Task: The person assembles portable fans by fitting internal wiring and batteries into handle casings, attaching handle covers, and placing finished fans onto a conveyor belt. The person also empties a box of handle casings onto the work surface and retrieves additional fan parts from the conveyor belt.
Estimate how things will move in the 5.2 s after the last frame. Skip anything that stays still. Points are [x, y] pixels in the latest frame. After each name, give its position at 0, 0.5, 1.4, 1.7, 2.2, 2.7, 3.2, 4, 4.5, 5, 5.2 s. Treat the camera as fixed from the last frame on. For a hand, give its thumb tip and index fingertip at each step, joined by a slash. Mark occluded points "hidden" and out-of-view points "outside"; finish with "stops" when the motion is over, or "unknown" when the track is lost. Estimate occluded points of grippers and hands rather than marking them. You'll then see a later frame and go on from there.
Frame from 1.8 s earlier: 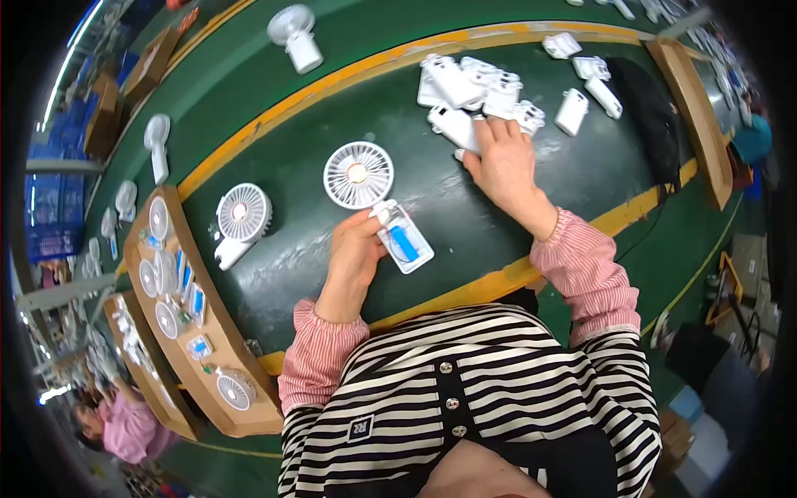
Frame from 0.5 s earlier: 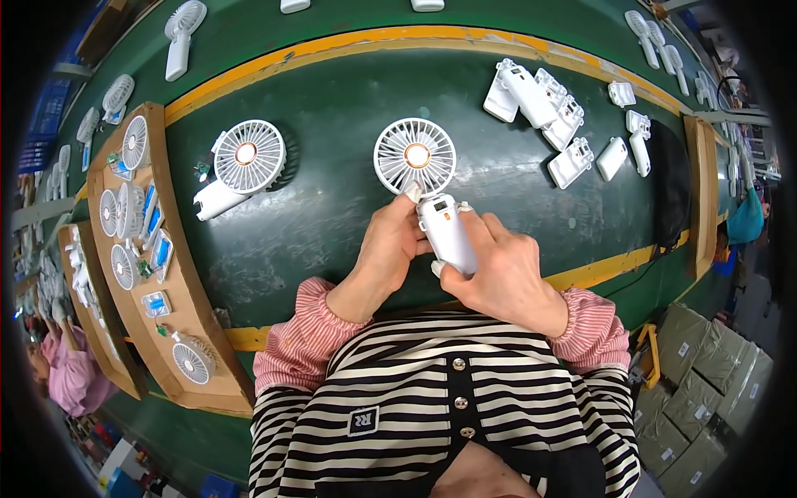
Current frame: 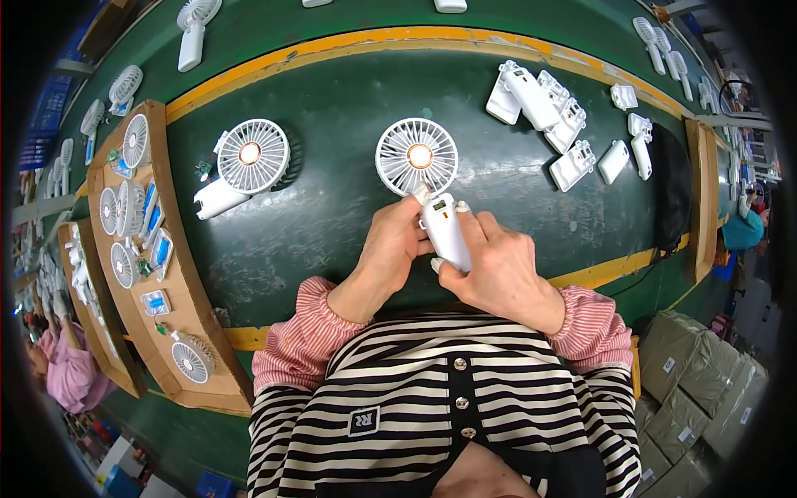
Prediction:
white portable fan: [426, 181] [433, 179] [454, 175] [458, 170] [347, 1] outside outside stops
white handle cover: [447, 232] [454, 231] [475, 231] [480, 227] [385, 37] outside outside stops
white portable fan: [123, 90] [123, 90] [123, 90] [123, 90] [123, 90] [123, 90] [177, 46] [172, 74] [280, 86] [397, 187] [485, 197]
white portable fan: [91, 127] [91, 127] [91, 127] [91, 127] [91, 127] [91, 127] [91, 127] [91, 127] [136, 69] [59, 188] [89, 249]
left hand: [417, 188]/[442, 195] [440, 197]/[448, 202] [450, 219]/[453, 196] [451, 214]/[453, 191] [411, 219]/[415, 195] [368, 156]/[371, 126] [205, 51]/[176, 33] [188, 68]/[223, 25] [146, 89]/[135, 90] [62, 224]/[63, 209] [99, 276]/[90, 262]
right hand: [455, 262]/[466, 213] [452, 263]/[468, 210] [442, 248]/[433, 236] [442, 242]/[434, 230] [389, 72]/[397, 33] [360, 7]/outside [428, 187]/[432, 147] [264, 78]/[275, 7] [427, 125]/[465, 53] [518, 160]/[532, 82] [552, 167]/[558, 106]

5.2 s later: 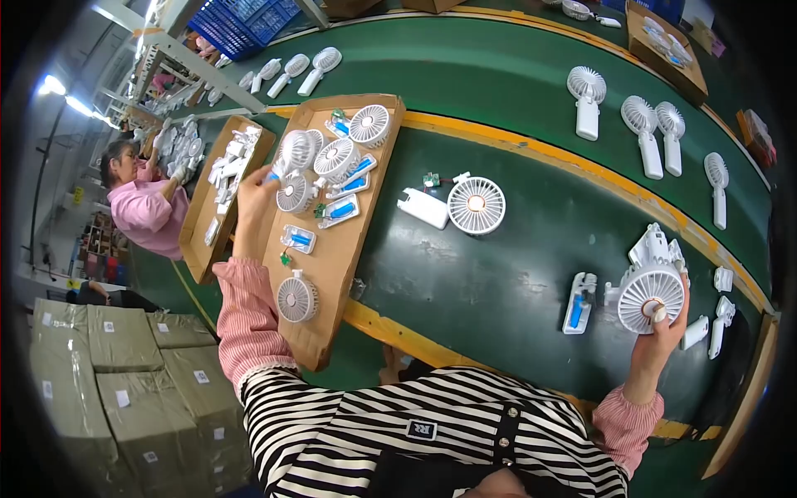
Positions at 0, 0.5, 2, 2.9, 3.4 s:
white portable fan: [638, 300] [665, 310] [619, 300] [599, 278] [601, 276]
white portable fan: [293, 156] [354, 179] stops
left hand: [276, 180]/[272, 164] [558, 286]/[570, 251] [591, 326]/[597, 317] [580, 280]/[587, 288] [582, 280]/[591, 287]
right hand: [662, 309]/[680, 273] [676, 309]/[685, 289] [634, 276]/[630, 263] [593, 318]/[600, 309] [593, 323]/[595, 316]

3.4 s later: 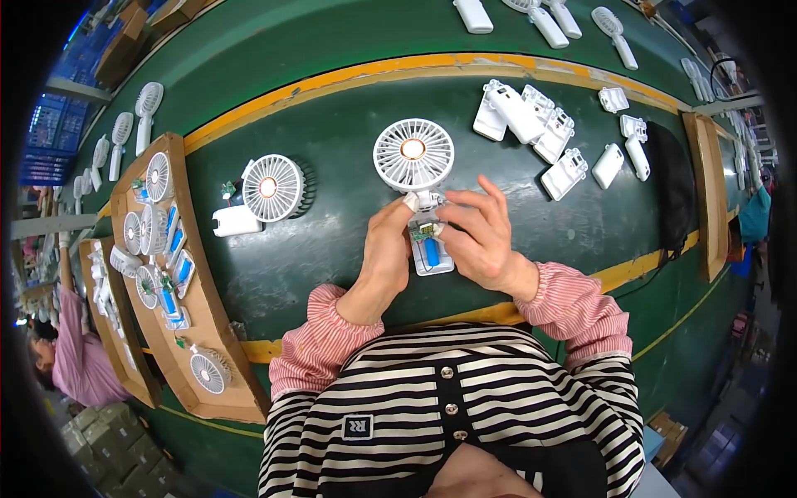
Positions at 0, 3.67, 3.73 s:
white portable fan: [420, 182] [405, 190] [412, 188]
left hand: [409, 196]/[429, 194] [415, 219]/[421, 208] [418, 219]/[425, 208]
right hand: [452, 233]/[447, 226] [465, 234]/[450, 206] [469, 236]/[455, 209]

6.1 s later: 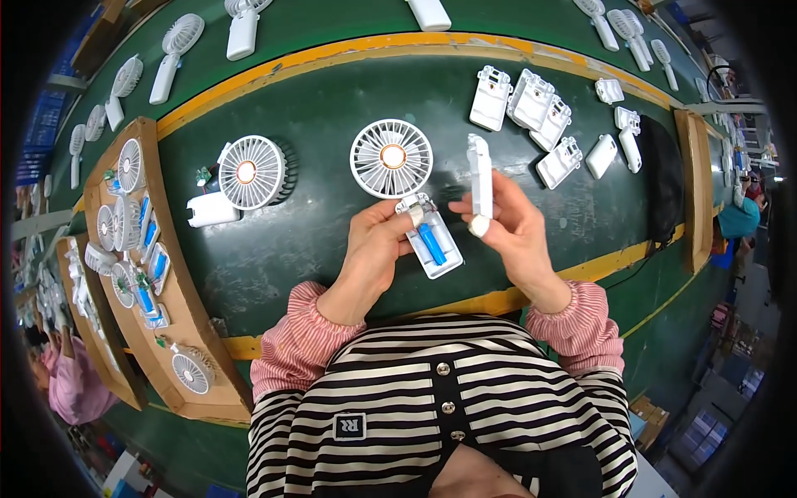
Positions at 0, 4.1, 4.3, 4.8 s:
white portable fan: [403, 184] [419, 180] [429, 166] outside
white handle cover: [479, 181] [453, 228] [474, 217] outside
left hand: [419, 212]/[426, 203] [421, 222]/[421, 195] [420, 212]/[420, 183] [421, 231]/[430, 213]
right hand: [474, 222]/[480, 172] [421, 243]/[415, 231] [426, 233]/[421, 221] [517, 7]/outside

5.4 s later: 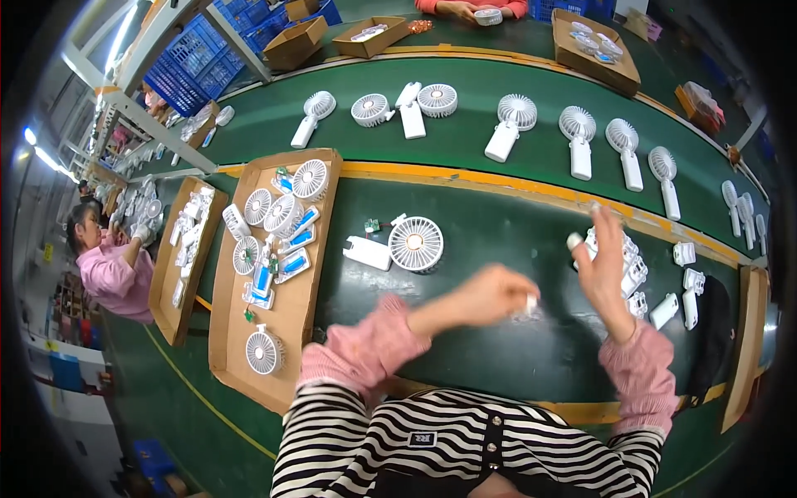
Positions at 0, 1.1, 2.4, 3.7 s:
white portable fan: [372, 110] [440, 154] [518, 292] [577, 296]
white portable fan: [428, 103] [428, 103] [394, 97] [294, 289]
left hand: [525, 301]/[531, 296] [426, 139]/[442, 149] [393, 96]/[385, 75] [493, 333]/[498, 306]
right hand: [579, 242]/[595, 210] [499, 296]/[522, 254] [545, 294]/[531, 277] [594, 294]/[599, 272]

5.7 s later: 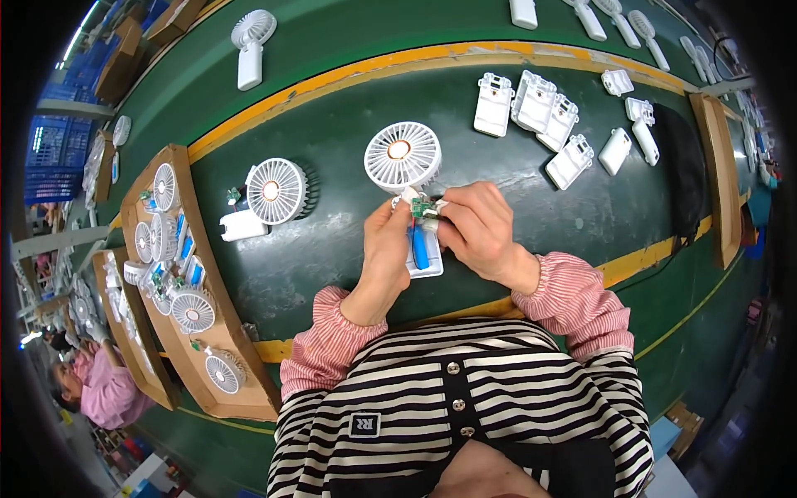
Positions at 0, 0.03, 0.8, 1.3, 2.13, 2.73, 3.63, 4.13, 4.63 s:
white portable fan: [410, 183] [413, 181] [421, 182] [428, 185] [417, 188] [431, 188] [445, 188] [438, 189] [439, 197]
left hand: [408, 196]/[426, 198] [408, 195]/[426, 197] [412, 198]/[431, 196] [425, 196]/[443, 199] [421, 212]/[426, 200] [422, 210]/[431, 207] [422, 217]/[449, 201] [427, 207]/[447, 201] [419, 205]/[445, 199]
right hand: [442, 222]/[446, 208] [443, 221]/[447, 207] [442, 221]/[448, 207] [447, 227]/[449, 211] [439, 223]/[436, 209] [436, 232]/[441, 222] [469, 243]/[468, 232] [468, 243]/[468, 232] [475, 212]/[467, 206]

